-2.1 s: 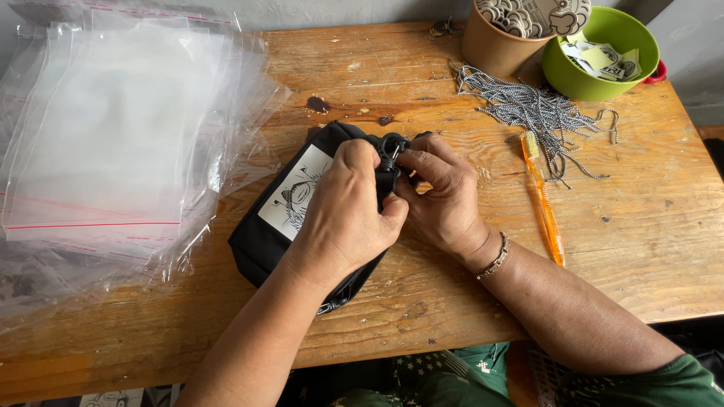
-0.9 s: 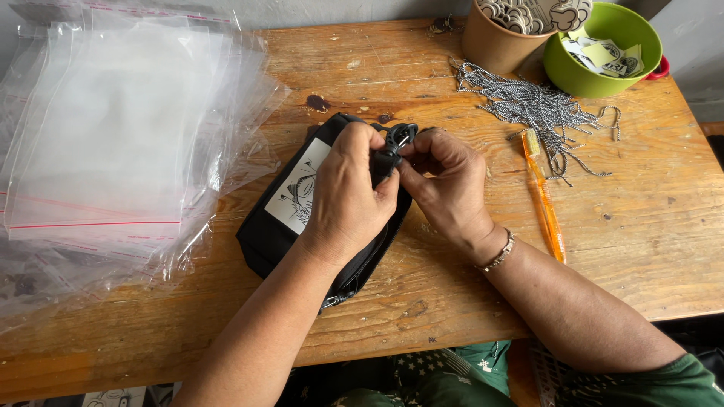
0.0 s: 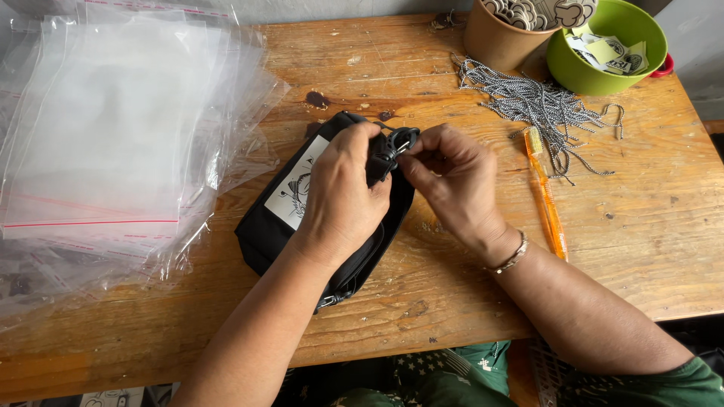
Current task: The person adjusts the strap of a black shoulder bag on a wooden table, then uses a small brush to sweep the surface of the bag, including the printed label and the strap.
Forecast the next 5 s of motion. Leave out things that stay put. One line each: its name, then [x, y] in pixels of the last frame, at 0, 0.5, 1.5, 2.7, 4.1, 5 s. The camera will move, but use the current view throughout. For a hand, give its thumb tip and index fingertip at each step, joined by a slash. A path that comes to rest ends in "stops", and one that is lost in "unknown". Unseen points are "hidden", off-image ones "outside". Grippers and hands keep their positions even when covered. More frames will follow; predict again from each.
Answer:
black bag with white printed label: [324, 208] [322, 208] [356, 139] [362, 112] stops
left hand: [380, 165]/[377, 130] [391, 174]/[384, 135] [363, 139]/[350, 107] [378, 167]/[384, 154] [387, 161]/[374, 159] [386, 171]/[374, 160]
right hand: [401, 158]/[411, 152] [402, 151]/[402, 145] [381, 213]/[387, 198] [407, 159]/[416, 163] [381, 163]/[403, 155] [408, 150]/[412, 148]

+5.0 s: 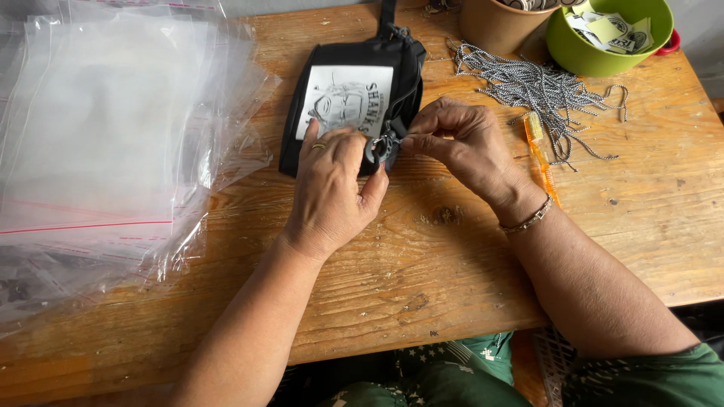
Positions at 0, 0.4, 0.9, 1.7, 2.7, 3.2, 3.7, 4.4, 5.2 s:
black bag with white printed label: [353, 105] [347, 113] [352, 115] [349, 118] [375, 162] [373, 170] [377, 180] [355, 181] [372, 185]
left hand: [381, 164]/[368, 152] [378, 172]/[370, 162] [393, 180]/[382, 162] [425, 176]/[409, 137] [423, 186]/[390, 136] [412, 167]/[380, 121] [427, 184]/[383, 114] [340, 136]/[329, 142] [340, 153]/[318, 144]
right hand: [403, 142]/[408, 139] [390, 160]/[395, 159] [407, 153]/[409, 146] [422, 119]/[433, 121] [431, 108]/[435, 94] [425, 128]/[428, 113] [396, 150]/[405, 134] [402, 152]/[413, 96] [538, 160]/[556, 159]

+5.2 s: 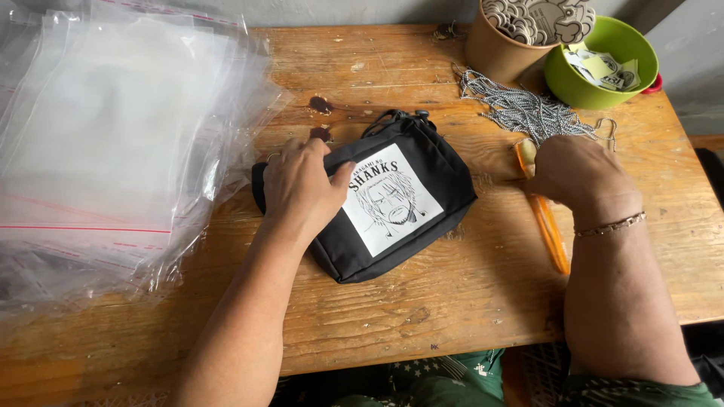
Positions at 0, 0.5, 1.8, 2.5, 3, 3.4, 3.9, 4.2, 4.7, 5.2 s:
black bag with white printed label: [379, 198] [373, 190] [376, 186] [372, 173] [369, 172] [380, 174] [373, 167] [366, 168] [359, 177] [363, 177]
orange toothbrush: [542, 206] [464, 131] [430, 128] [387, 158] [395, 145] [445, 127] [490, 145] [419, 138] [484, 128] [406, 146]
left hand: [351, 165]/[328, 155] [419, 200]/[392, 178] [413, 203]/[399, 171] [421, 197]/[394, 165] [418, 200]/[395, 158] [416, 200]/[390, 161] [412, 193]/[384, 154] [411, 191]/[378, 156] [385, 157]/[367, 168] [367, 88]/[360, 83]
right hand: [538, 184]/[554, 184] [471, 136]/[463, 121] [438, 136]/[437, 129] [399, 158]/[392, 152] [402, 146]/[401, 144] [456, 125]/[457, 120] [503, 148]/[500, 141] [428, 143]/[418, 136] [508, 133]/[490, 124] [425, 153]/[414, 141]

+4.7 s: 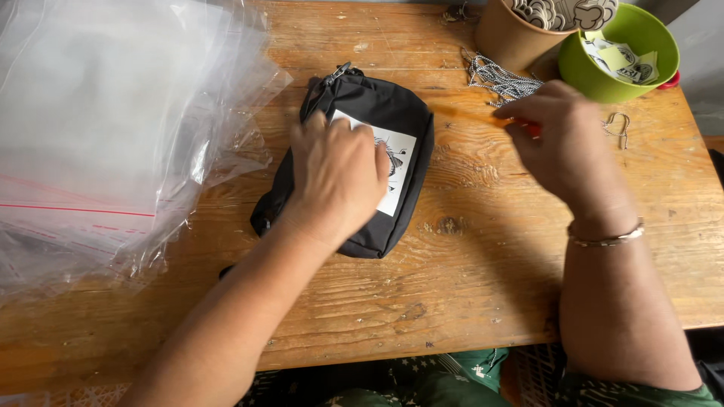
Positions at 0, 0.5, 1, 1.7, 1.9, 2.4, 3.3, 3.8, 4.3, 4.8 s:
black bag with white printed label: [354, 165] [359, 166] [359, 166] [363, 166] [363, 166] [367, 166] stops
orange toothbrush: [489, 118] [404, 133] [413, 129] [404, 103] [467, 120] [454, 121] [452, 104] [473, 119] [416, 98] [399, 85]
left hand: [383, 145]/[363, 156] [366, 70]/[359, 66] [347, 69]/[343, 71] [346, 69]/[339, 82] [346, 69]/[338, 81] [349, 66]/[329, 93] [352, 71]/[342, 78] [351, 65]/[334, 90] [349, 67]/[339, 76] [348, 67]/[340, 76]
right hand: [514, 125]/[495, 113] [425, 142]/[414, 129] [428, 135]/[415, 124] [415, 109]/[403, 101] [486, 130]/[476, 119] [475, 126]/[464, 114] [464, 112]/[458, 98] [486, 120]/[475, 109] [425, 103]/[422, 92] [412, 91]/[405, 79]

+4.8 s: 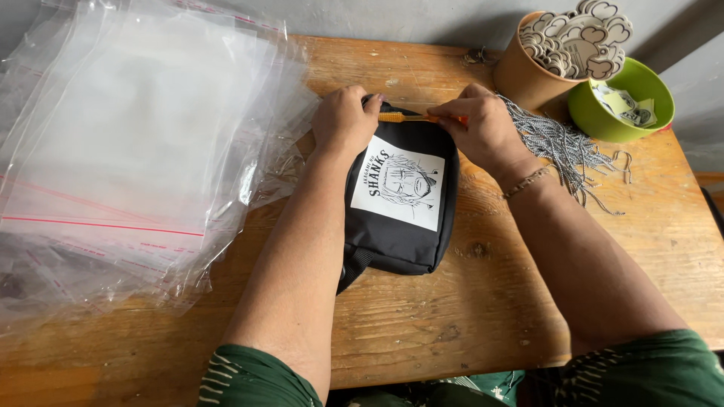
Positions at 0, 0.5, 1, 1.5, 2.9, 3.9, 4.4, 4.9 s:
orange toothbrush: [424, 118] [426, 122] [439, 125] [478, 175] [466, 174] [478, 184] [488, 195] [515, 135]
left hand: [380, 100]/[369, 107] [378, 99]/[365, 106] [373, 98]/[361, 105] [405, 123]/[365, 100] [403, 124]/[368, 105] [399, 122]/[366, 100] [402, 121]/[370, 103] [391, 109]/[363, 95]
right hand: [437, 124]/[431, 112] [440, 129]/[435, 116] [452, 129]/[448, 119] [494, 182]/[482, 168] [480, 182]/[472, 170] [492, 194]/[482, 183] [498, 187]/[495, 197] [530, 147]/[523, 132]

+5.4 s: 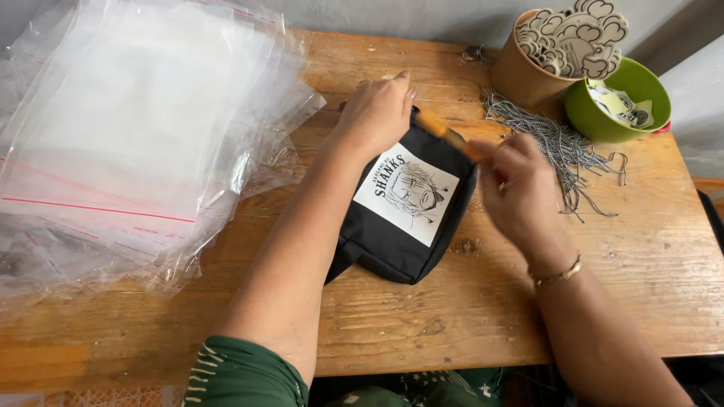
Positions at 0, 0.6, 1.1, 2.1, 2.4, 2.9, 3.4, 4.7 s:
black bag with white printed label: [398, 193] [404, 177] [421, 178] [428, 187] [441, 193] [441, 203] [440, 211] [444, 215]
orange toothbrush: [459, 144] [477, 165] [431, 164] [479, 146] [469, 146] [444, 158] [419, 192] [482, 142]
left hand: [412, 92]/[408, 90] [457, 235]/[404, 200] [436, 244]/[423, 190] [431, 252]/[422, 205] [429, 249]/[423, 208] [426, 242]/[421, 233] [414, 234]/[414, 222] [402, 233]/[410, 236]
right hand: [486, 161]/[470, 144] [481, 181]/[481, 166] [455, 172]/[445, 168] [499, 159]/[493, 152] [488, 154]/[485, 148] [468, 164]/[459, 157] [444, 191]/[431, 186] [514, 147]/[498, 138]

